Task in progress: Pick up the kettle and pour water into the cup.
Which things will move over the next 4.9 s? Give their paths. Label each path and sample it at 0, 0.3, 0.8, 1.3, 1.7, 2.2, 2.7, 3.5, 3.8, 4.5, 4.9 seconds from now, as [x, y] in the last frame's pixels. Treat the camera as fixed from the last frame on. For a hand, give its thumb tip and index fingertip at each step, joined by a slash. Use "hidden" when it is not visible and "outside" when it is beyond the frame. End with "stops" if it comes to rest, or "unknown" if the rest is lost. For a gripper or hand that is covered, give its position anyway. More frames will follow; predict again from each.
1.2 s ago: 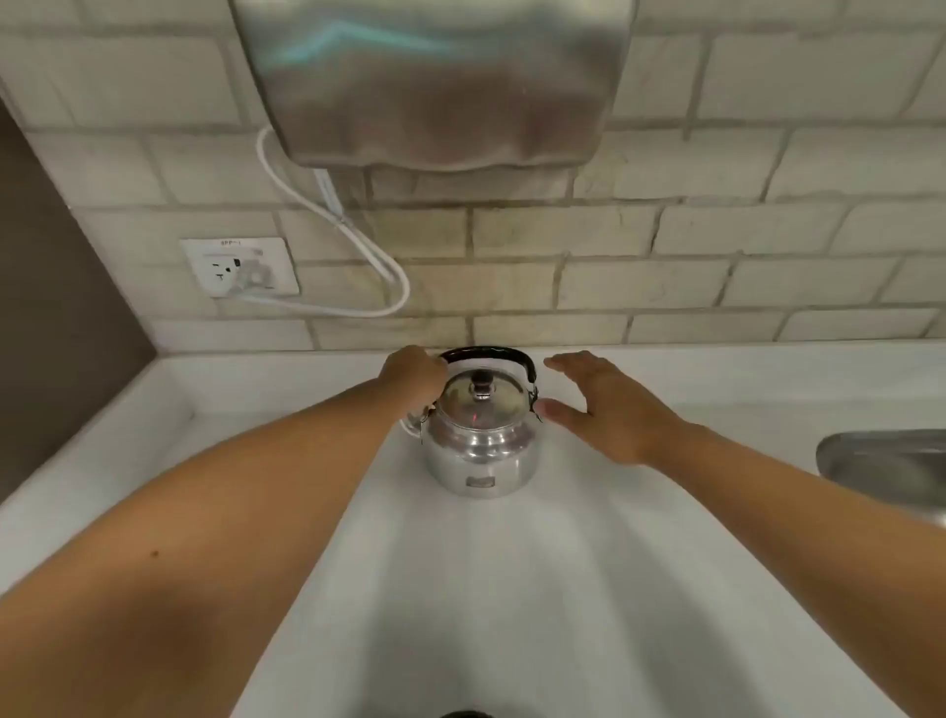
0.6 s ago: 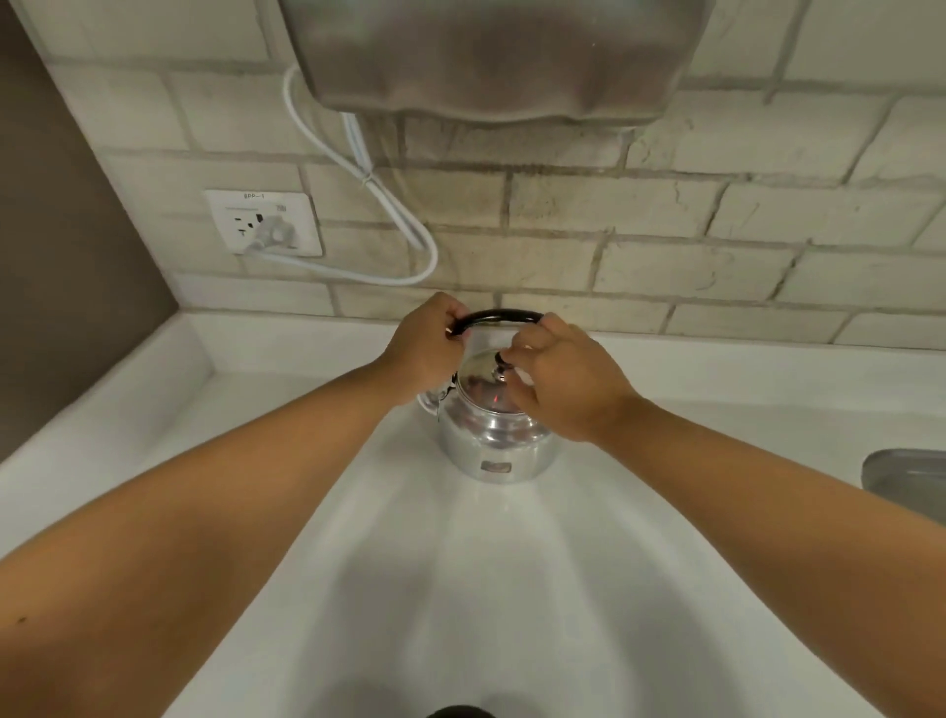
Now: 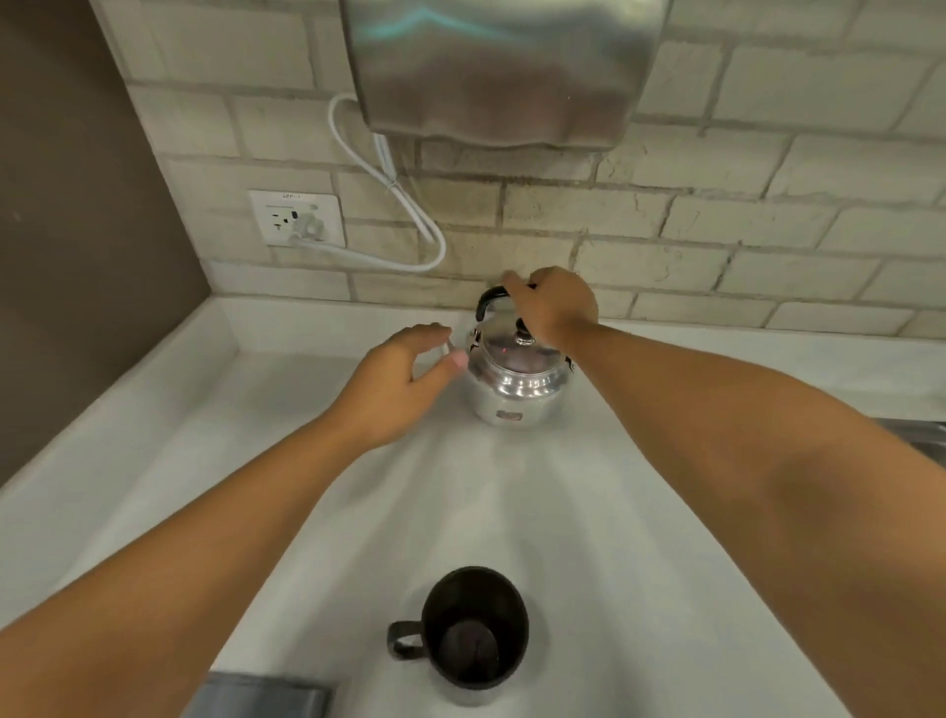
silver kettle with black handle: [516, 372] [593, 412] outside outside [702, 712] [708, 700] [725, 702] [736, 694] [735, 690] [641, 554] [565, 419]
left hand: [463, 352]/[451, 328] [391, 463]/[409, 492] [401, 598]/[414, 650] [408, 586]/[412, 633] [410, 587]/[409, 632] [410, 586]/[407, 639] [408, 587]/[408, 634] [408, 588]/[408, 633] [407, 588]/[410, 625] [557, 411]/[537, 405] [565, 322]/[564, 306]
right hand: [507, 274]/[529, 312] [593, 258]/[630, 307] [695, 493]/[768, 555] [628, 469]/[692, 519] [573, 471]/[640, 522] [560, 474]/[635, 524] [562, 468]/[637, 517] [562, 461]/[639, 512] [572, 455]/[653, 504] [650, 340]/[675, 405] [581, 267]/[592, 304]

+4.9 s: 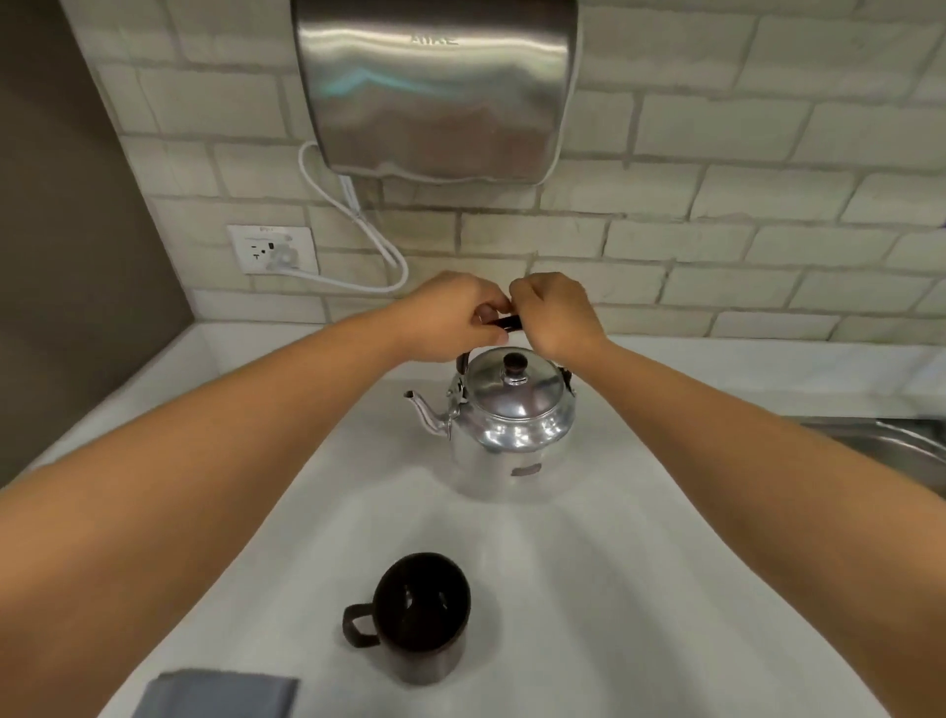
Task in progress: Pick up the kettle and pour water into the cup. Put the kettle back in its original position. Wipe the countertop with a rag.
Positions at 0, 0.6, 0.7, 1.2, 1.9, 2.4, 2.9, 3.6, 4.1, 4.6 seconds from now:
silver kettle with black handle: [510, 422] [472, 386] [473, 389] [470, 395] stops
folded gray rag: [216, 699] hidden hidden hidden hidden outside [299, 582] [512, 685] outside [258, 683]
left hand: [505, 335]/[506, 321] [466, 319]/[481, 312] [464, 319]/[480, 313] [464, 309]/[476, 303] [445, 336]/[453, 326] [261, 711]/[266, 652] [335, 630]/[347, 570] outside/[595, 688] outside outside/[306, 667]
right hand: [520, 286]/[529, 318] [492, 296]/[486, 313] [488, 301]/[484, 314] [465, 362]/[467, 363] [471, 386]/[464, 360] [509, 678]/[520, 607] outside/[518, 711] outside outside outside/[534, 688]

